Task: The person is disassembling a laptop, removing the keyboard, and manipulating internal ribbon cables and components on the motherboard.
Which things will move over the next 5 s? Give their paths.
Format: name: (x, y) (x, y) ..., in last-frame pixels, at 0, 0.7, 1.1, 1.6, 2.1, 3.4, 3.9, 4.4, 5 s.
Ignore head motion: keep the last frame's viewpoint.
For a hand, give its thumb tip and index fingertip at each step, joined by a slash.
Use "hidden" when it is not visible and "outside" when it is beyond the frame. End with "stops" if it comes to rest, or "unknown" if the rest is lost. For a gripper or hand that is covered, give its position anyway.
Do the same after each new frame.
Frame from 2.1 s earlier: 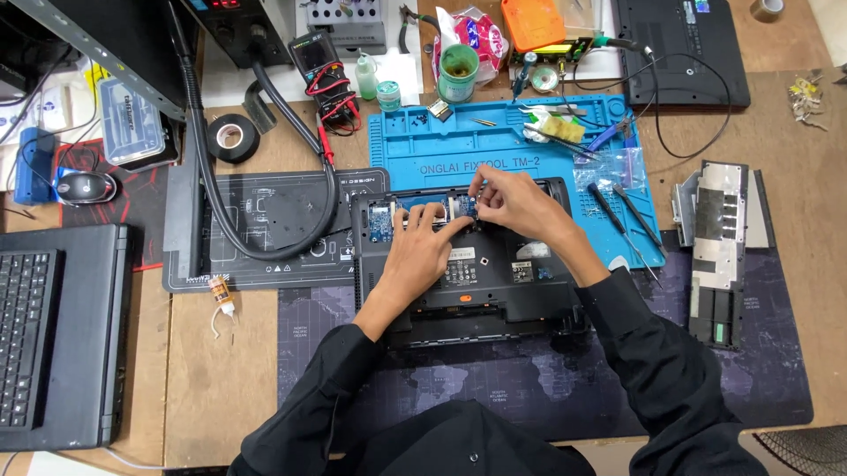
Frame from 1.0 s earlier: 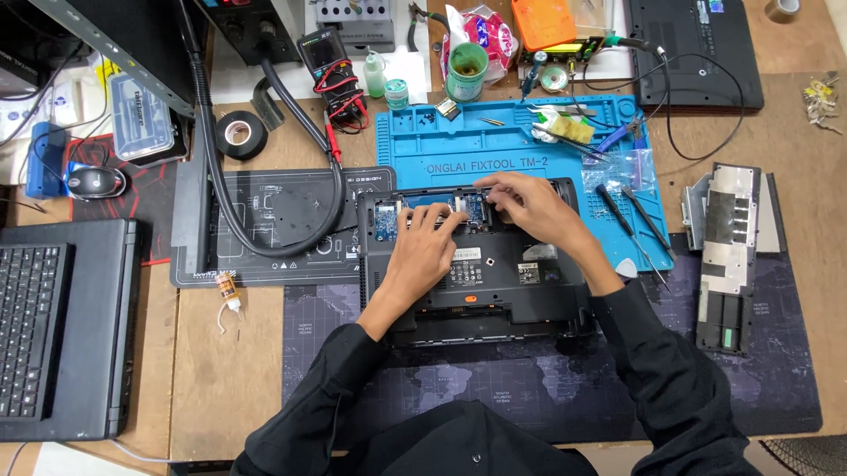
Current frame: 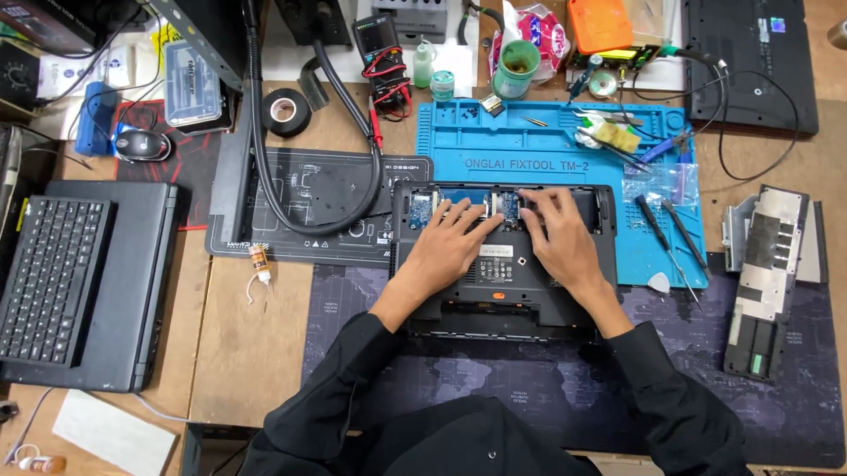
small wireless card with white label: (494, 104) (494, 104) (494, 104) (494, 104) (494, 104) (494, 102) (504, 136) (505, 180) (496, 182)
left hand: (480, 237)/(499, 216) (482, 242)/(500, 212) (481, 242)/(499, 212) (482, 241)/(500, 210) (485, 232)/(501, 208) (492, 105)/(480, 99) (497, 138)/(505, 134) (505, 171)/(517, 163) (493, 180)/(506, 163)
right hand: (524, 211)/(521, 193) (524, 211)/(520, 193) (529, 212)/(526, 192) (530, 214)/(525, 195) (531, 217)/(529, 196) (507, 127)/(509, 112) (510, 138)/(507, 122) (539, 198)/(536, 189) (528, 206)/(526, 192)

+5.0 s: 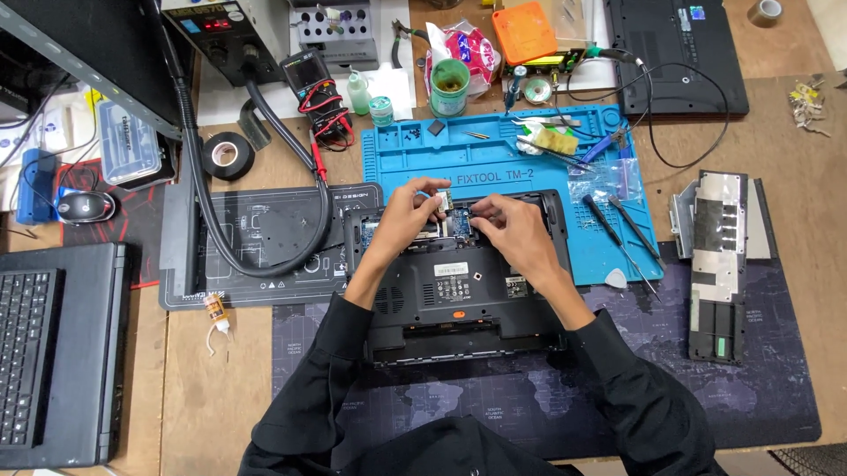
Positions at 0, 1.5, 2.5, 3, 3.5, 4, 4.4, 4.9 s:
small wireless card with white label: (442, 202) (459, 213) (449, 212) (452, 212) (450, 212) (457, 215) stops
left hand: (439, 200)/(450, 181) (457, 209)/(465, 200) (458, 218)/(464, 209) (461, 219)/(466, 209) (458, 218)/(463, 208) stops

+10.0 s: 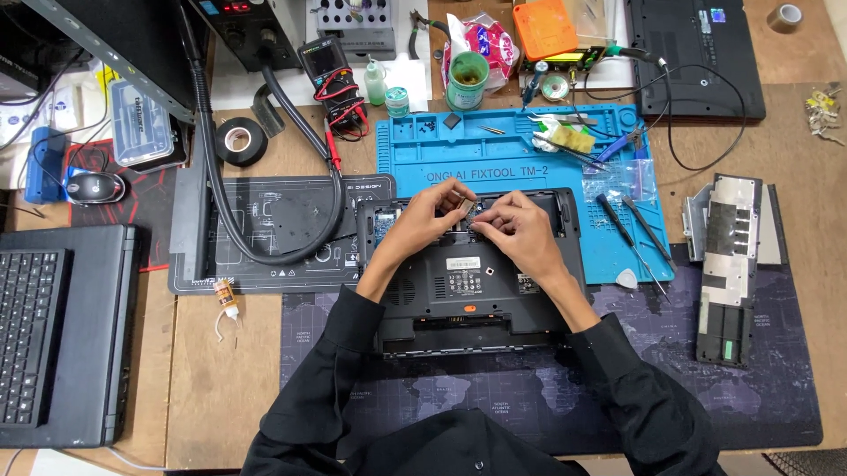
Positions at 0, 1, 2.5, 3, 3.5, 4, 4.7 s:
right hand: (477, 226)/(477, 216) (480, 221)/(478, 214) (482, 219)/(487, 197) (472, 222)/(471, 211) (472, 224)/(472, 214) (473, 223)/(470, 213) (470, 219)/(470, 198)

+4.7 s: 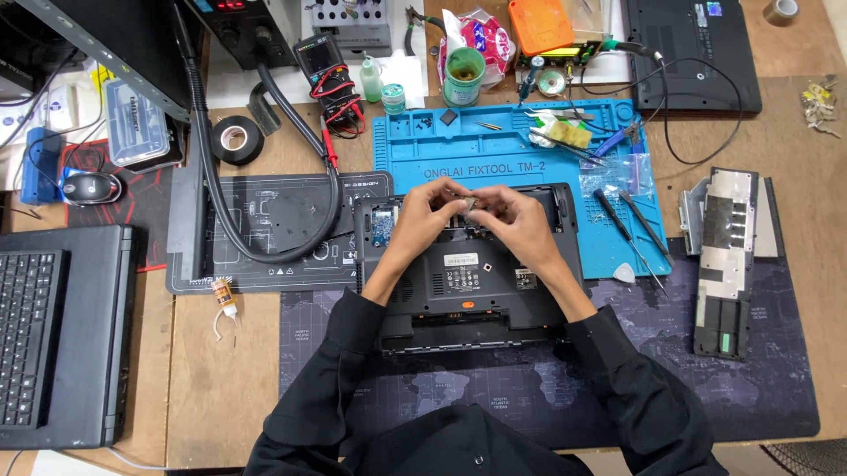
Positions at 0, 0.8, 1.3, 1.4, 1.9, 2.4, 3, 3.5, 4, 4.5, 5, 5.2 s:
left hand: (467, 204)/(471, 193) (452, 209)/(461, 193) (455, 212)/(463, 198) (457, 213)/(465, 198) (457, 216)/(463, 204) (459, 215)/(465, 205) (458, 214)/(465, 205) (460, 215)/(466, 206) (461, 212)/(466, 207) (459, 211)/(466, 213) (457, 218)/(466, 225) (458, 218)/(467, 226)
right hand: (467, 216)/(467, 195) (483, 205)/(480, 197) (480, 207)/(476, 201) (479, 205)/(476, 197) (476, 210)/(476, 201) (479, 209)/(480, 201) (478, 212)/(478, 205) (475, 210)/(476, 202) (474, 211)/(474, 205) (477, 211)/(473, 205) (496, 182)/(490, 179) (500, 193)/(493, 189)

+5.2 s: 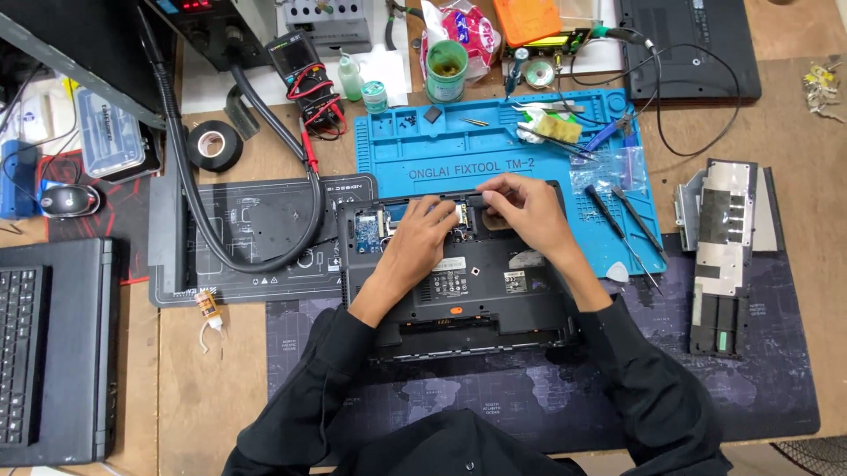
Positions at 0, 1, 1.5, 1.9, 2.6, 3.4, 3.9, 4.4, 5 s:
screwdriver with black and blue handle: (619, 233) (616, 226) (595, 159) (475, 161) (422, 119) (480, 129) (529, 172) (556, 192) (567, 196)
left hand: (444, 221)/(453, 229) (463, 237)/(471, 221) (443, 232)/(459, 227) (430, 234)/(457, 230) (425, 233)/(456, 229) (428, 229)/(449, 215) (438, 188)/(447, 178) (470, 206)/(467, 201) (481, 214)/(481, 214)
right hand: (486, 195)/(479, 190) (603, 222)/(605, 204) (601, 165)/(618, 150) (493, 162)/(501, 152) (441, 119)/(450, 111) (510, 125)/(523, 113) (568, 164)/(579, 154) (595, 187)/(607, 177) (610, 187)/(623, 182)

